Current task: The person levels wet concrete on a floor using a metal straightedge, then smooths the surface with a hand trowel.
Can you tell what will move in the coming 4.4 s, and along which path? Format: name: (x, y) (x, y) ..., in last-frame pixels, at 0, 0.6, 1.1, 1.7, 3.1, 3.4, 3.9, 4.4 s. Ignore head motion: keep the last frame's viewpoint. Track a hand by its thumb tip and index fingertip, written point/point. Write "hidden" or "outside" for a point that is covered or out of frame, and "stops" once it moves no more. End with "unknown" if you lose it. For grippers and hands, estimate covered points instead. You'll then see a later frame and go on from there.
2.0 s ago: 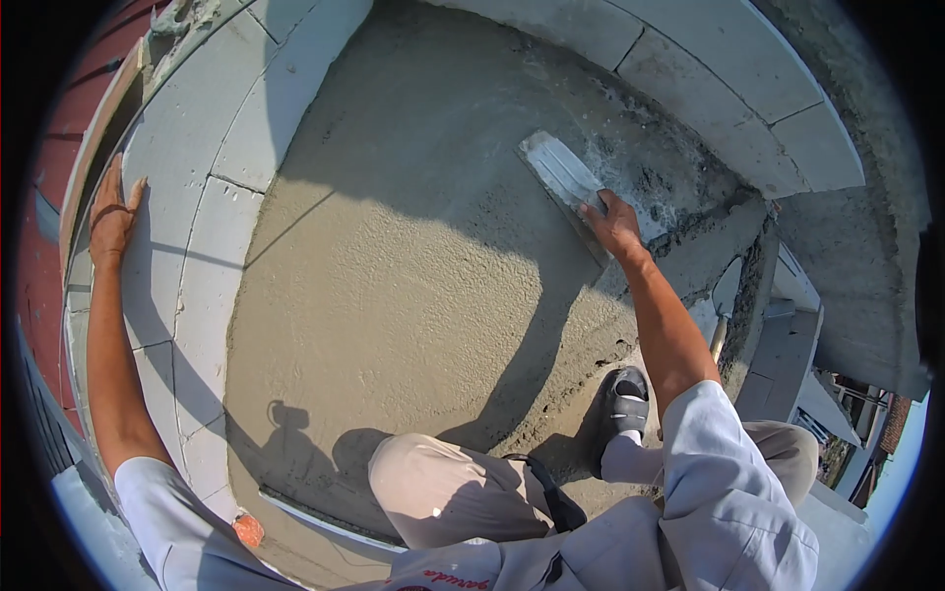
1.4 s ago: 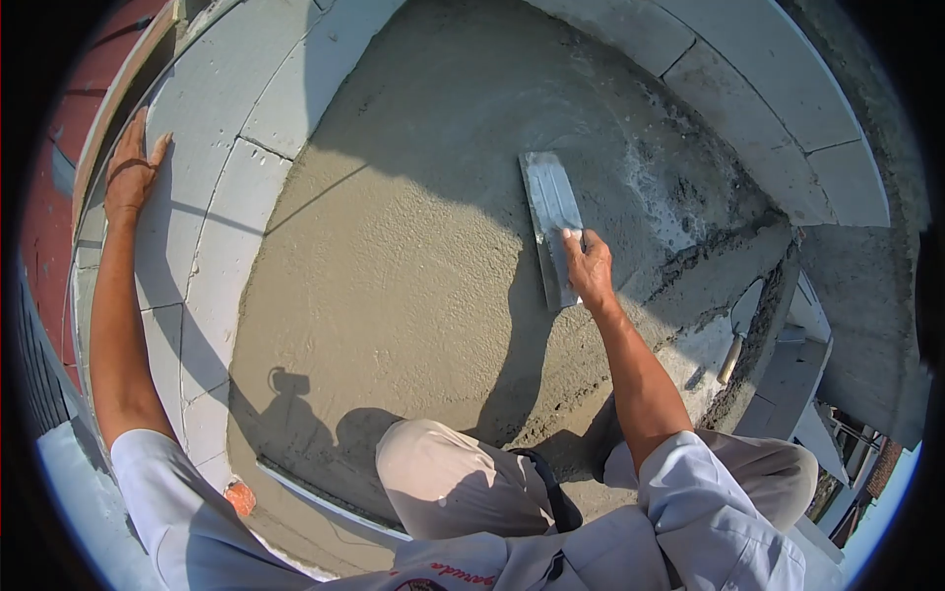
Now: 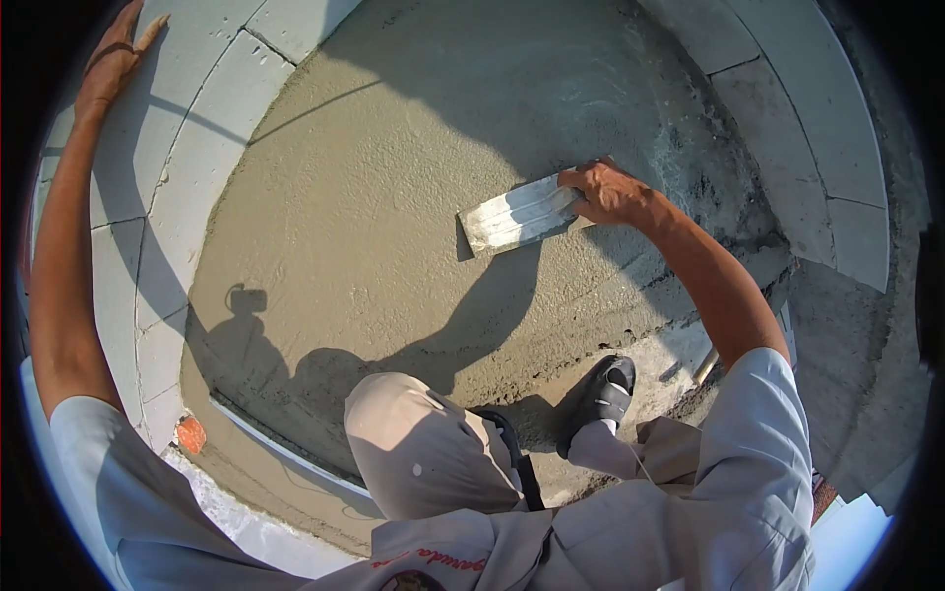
rectangular metal finishing trowel: (532, 211) (594, 321) (557, 286) (694, 274) (539, 83) (655, 101) (748, 171) (785, 180)
right hand: (580, 202)/(561, 182) (631, 328)/(623, 306) (557, 331)/(571, 318) (687, 290)/(698, 291) (539, 105)/(555, 97) (657, 111)/(675, 112) (736, 181)/(748, 182) (761, 205)/(773, 206)

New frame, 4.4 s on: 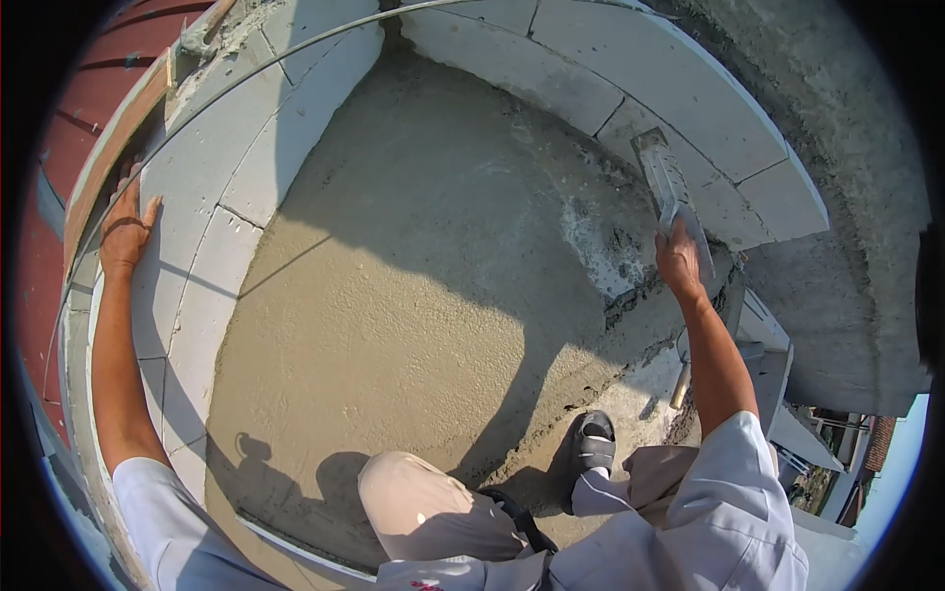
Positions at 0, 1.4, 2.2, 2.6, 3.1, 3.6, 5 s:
rectangular metal finishing trowel: (673, 199) (376, 176) (314, 240) (257, 340) (244, 313) (270, 260) hidden
right hand: (658, 233)/(672, 227) (384, 177)/(397, 163) (323, 240)/(332, 225) (270, 333)/(258, 321) (250, 306)/(238, 297) (278, 236)/(269, 224) unknown

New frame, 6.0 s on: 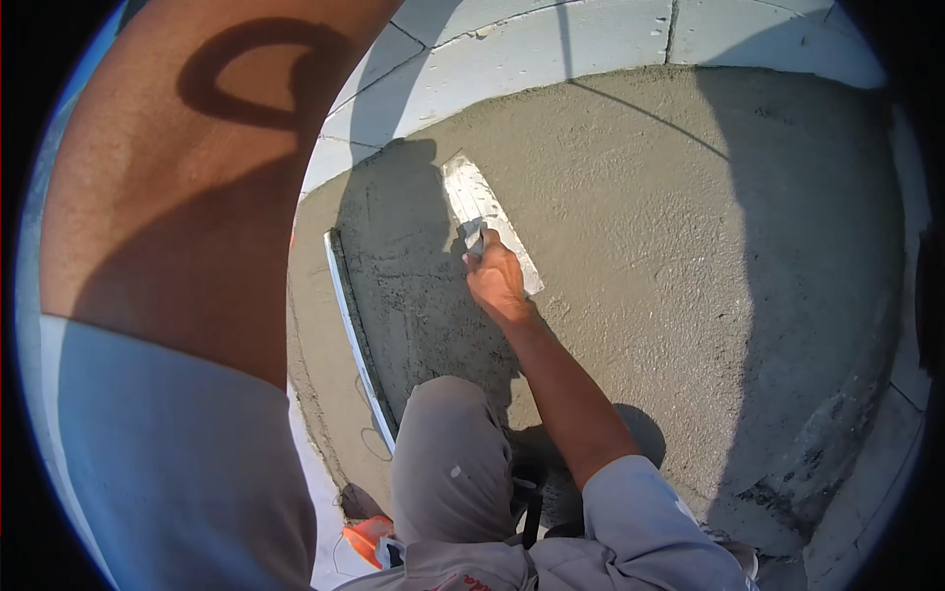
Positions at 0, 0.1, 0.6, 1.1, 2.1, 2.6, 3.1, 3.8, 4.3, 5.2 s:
rectangular metal finishing trowel: hidden (530, 215) (802, 359) (582, 355) (365, 287) (366, 273) (383, 262) (544, 345) (443, 364) (425, 358)

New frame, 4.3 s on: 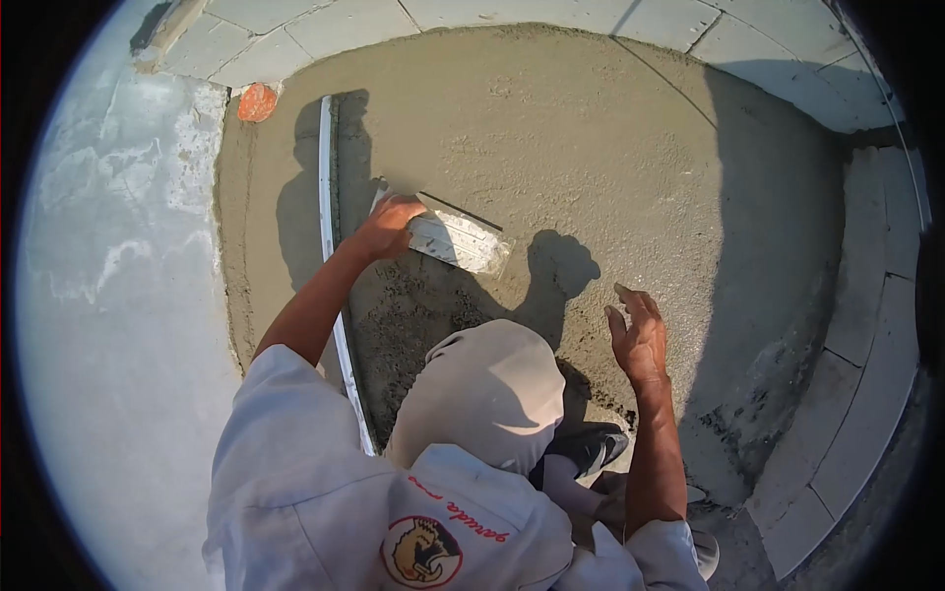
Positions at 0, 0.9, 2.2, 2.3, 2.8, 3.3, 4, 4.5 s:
rectangular metal finishing trowel: (440, 233) (418, 226) (497, 224) (497, 226) (478, 239) (423, 226) (320, 159) (333, 130)
long metal straightedge: (337, 318) (337, 318) (313, 292) (299, 300) (280, 323) stops
left hand: (408, 233)/(428, 214) (403, 240)/(407, 214) (326, 310)/(312, 308) (311, 310)/(299, 309) (189, 300)/(161, 288) (81, 318)/(57, 318) unknown
right hand: (614, 311)/(621, 289) (597, 313)/(605, 289) (514, 284)/(521, 249) (514, 285)/(521, 251) (499, 279)/(506, 252) (442, 255)/(451, 225) (327, 173)/(335, 149) (337, 146)/(347, 122)

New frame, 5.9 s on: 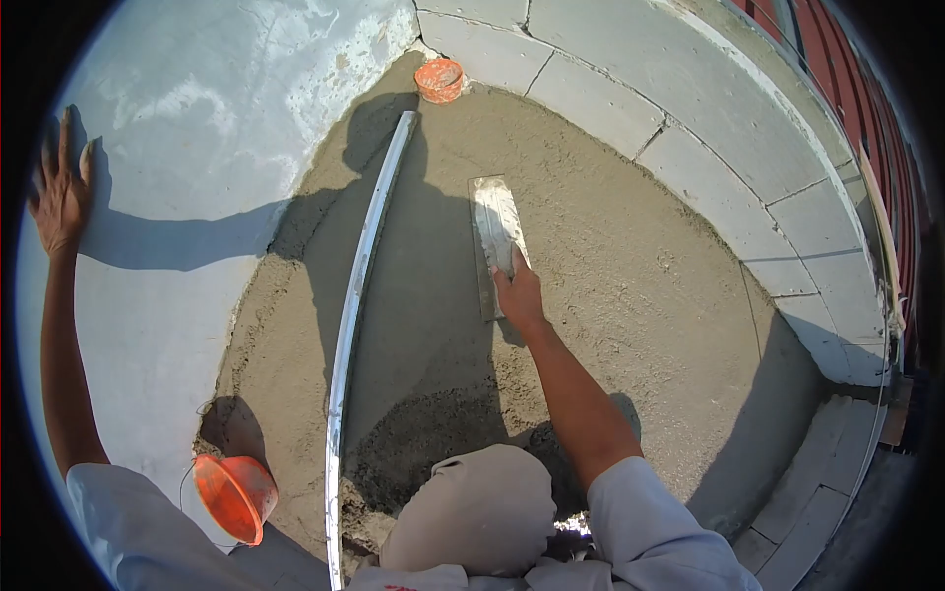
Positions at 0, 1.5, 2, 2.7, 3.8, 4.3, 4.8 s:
rectangular metal finishing trowel: (501, 247) (501, 199) (493, 225) (429, 222) (426, 368) (467, 291) (442, 347)
right hand: (498, 273)/(512, 252) (505, 219)/(524, 203) (489, 260)/(503, 236) (455, 217)/(453, 225) (456, 386)/(445, 359) (486, 324)/(488, 300) (478, 361)/(472, 338)

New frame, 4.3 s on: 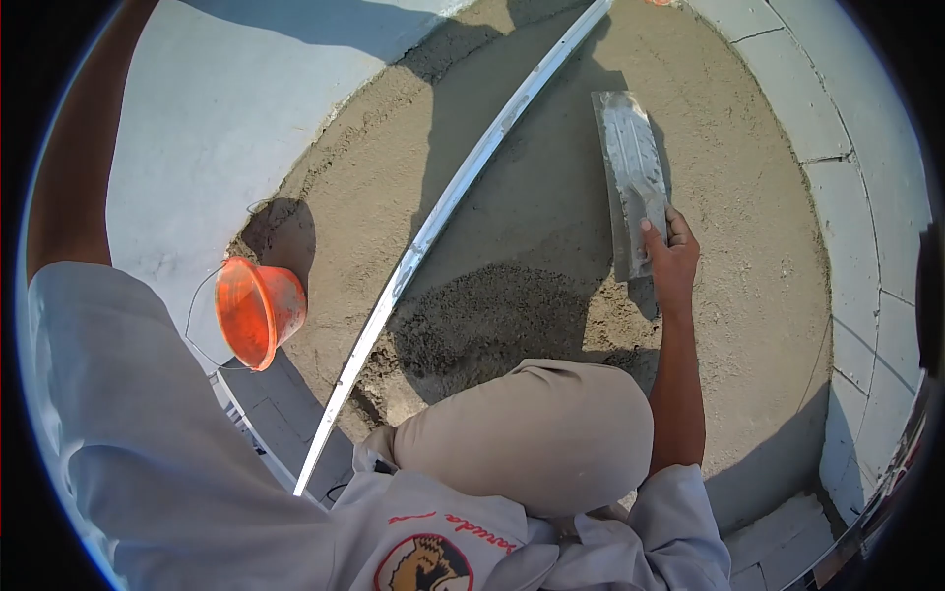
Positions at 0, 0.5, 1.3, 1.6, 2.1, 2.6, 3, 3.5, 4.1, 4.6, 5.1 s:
rectangular metal finishing trowel: (635, 183) (577, 227) (582, 271) (522, 286) (540, 288) (578, 278) (629, 281) (689, 277) (713, 332) (691, 375) (688, 387)
right hand: (641, 226)/(650, 204) (609, 259)/(613, 232) (610, 298)/(610, 272) (548, 308)/(544, 280) (562, 314)/(558, 286) (592, 310)/(591, 282) (644, 320)/(655, 297) (690, 314)/(706, 303) (695, 356)/(710, 350) (671, 393)/(682, 388) (669, 399)/(679, 393)

